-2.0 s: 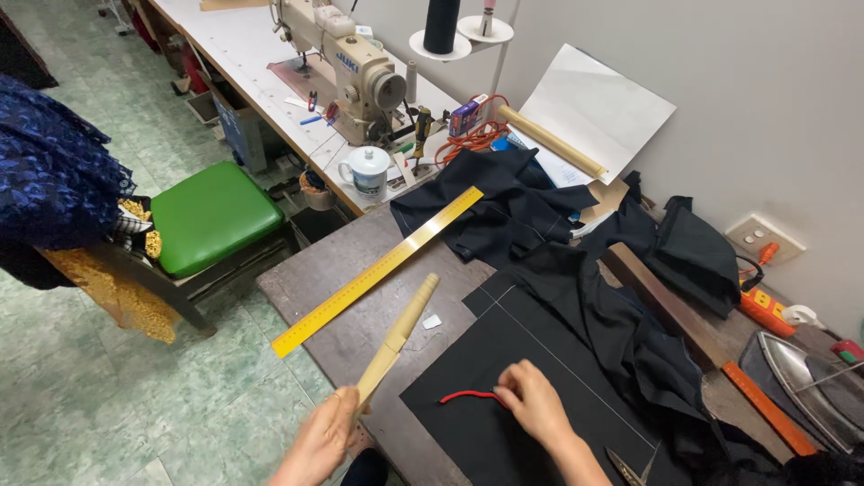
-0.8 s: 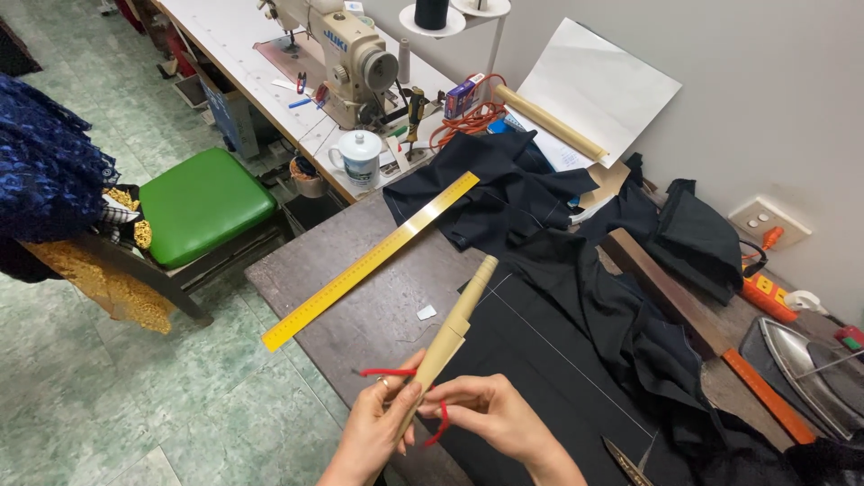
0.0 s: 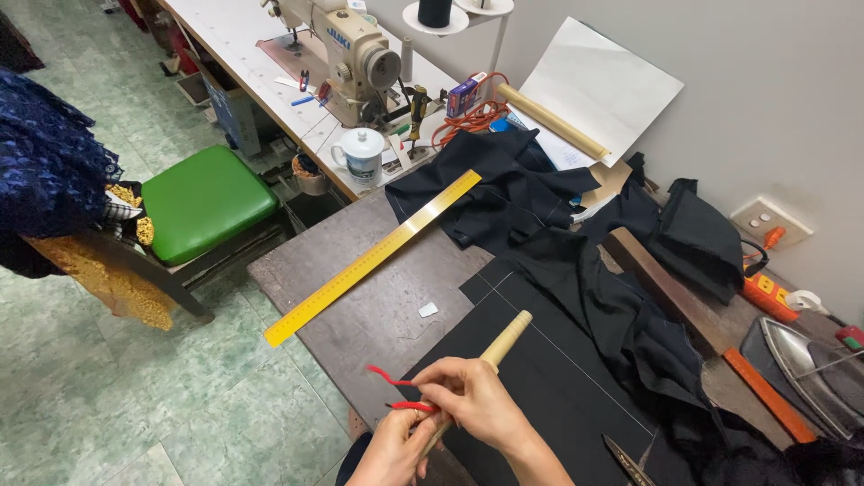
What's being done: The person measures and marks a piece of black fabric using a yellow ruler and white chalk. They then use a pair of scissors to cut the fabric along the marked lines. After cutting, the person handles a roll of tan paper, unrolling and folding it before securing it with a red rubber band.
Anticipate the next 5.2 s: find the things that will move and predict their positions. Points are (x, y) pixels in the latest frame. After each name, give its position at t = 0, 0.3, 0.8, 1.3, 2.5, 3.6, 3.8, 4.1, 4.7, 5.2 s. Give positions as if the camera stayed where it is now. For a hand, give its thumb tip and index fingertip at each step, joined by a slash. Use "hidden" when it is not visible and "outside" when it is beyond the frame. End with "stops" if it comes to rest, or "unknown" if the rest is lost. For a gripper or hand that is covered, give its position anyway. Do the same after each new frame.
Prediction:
rolled tan paper: (455, 398) (451, 399) (440, 384) (437, 378) (419, 369) (441, 476) (428, 478) (422, 474) (422, 478) (419, 481)
red band: (409, 401) (413, 404) (423, 383) (426, 385) (412, 400) (422, 465) (426, 470) (427, 463) (430, 473) (424, 482)
left hand: (440, 410)/(444, 442) (426, 422)/(423, 449) (432, 398)/(426, 357) (420, 383)/(435, 366) (376, 379)/(383, 381) (424, 439)/(421, 447) (426, 445)/(423, 456) (421, 439)/(417, 435) (427, 442)/(424, 433) (432, 447)/(418, 441)
right hand: (421, 387)/(412, 390) (413, 416)/(405, 394) (434, 377)/(434, 392) (427, 395)/(418, 388) (445, 394)/(438, 397) (444, 468)/(432, 460) (438, 461)/(432, 462) (437, 453)/(432, 451) (434, 458)/(446, 452) (434, 481)/(428, 478)

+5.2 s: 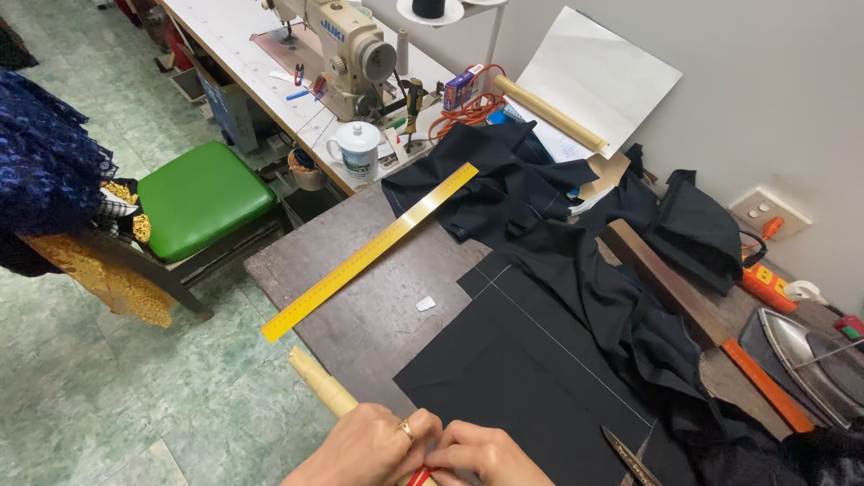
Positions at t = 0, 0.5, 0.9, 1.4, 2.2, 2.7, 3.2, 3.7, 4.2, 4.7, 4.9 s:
rolled tan paper: (414, 474) (403, 472) (412, 473) (422, 473) (437, 406) (439, 402) (434, 429) (437, 433) (416, 429) (427, 416) (427, 424)
red band: (420, 475) (420, 479) (425, 473) (421, 467) (441, 402) (439, 402) (434, 429) (427, 427) (420, 425) (434, 418) (432, 425)
left hand: (427, 441)/(414, 435) (437, 440)/(421, 435) (438, 429)/(432, 435) (419, 441)/(418, 445) (435, 412)/(440, 400) (402, 401)/(402, 407) (413, 432)/(424, 432) (422, 420)/(425, 437) (423, 429)/(413, 434) (429, 423)/(433, 411) (430, 425)/(422, 420)
right hand: (429, 474)/(423, 471) outside (438, 463)/(451, 464) (439, 448)/(434, 464) (449, 408)/(438, 407) (454, 409)/(451, 412) (441, 433)/(444, 437) (424, 438)/(432, 447) (427, 409)/(426, 420) (428, 405)/(434, 408) (428, 411)/(427, 410)

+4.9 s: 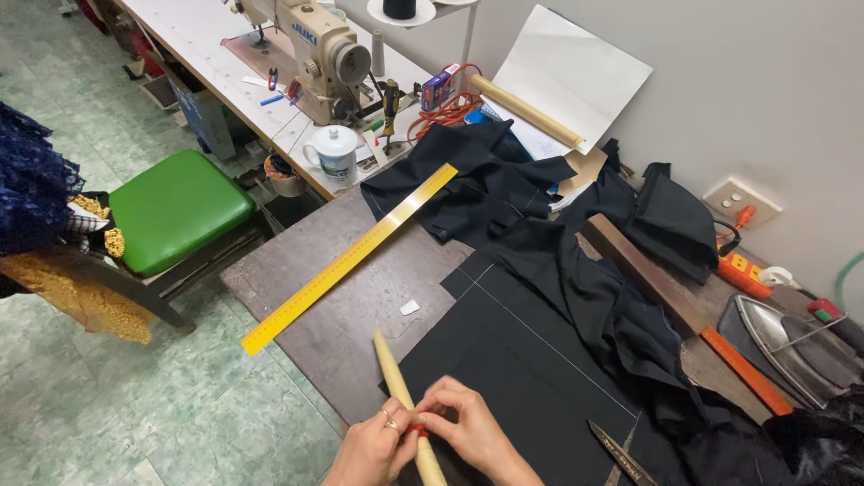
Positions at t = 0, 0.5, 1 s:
rolled tan paper: (413, 429) (411, 409) (436, 389)
red band: (419, 431) (412, 406) (442, 378)
left hand: (417, 430)/(409, 426) (414, 417)/(410, 417) (445, 391)/(441, 398)
right hand: (413, 417)/(412, 415) (422, 421)/(427, 426) (447, 396)/(446, 397)

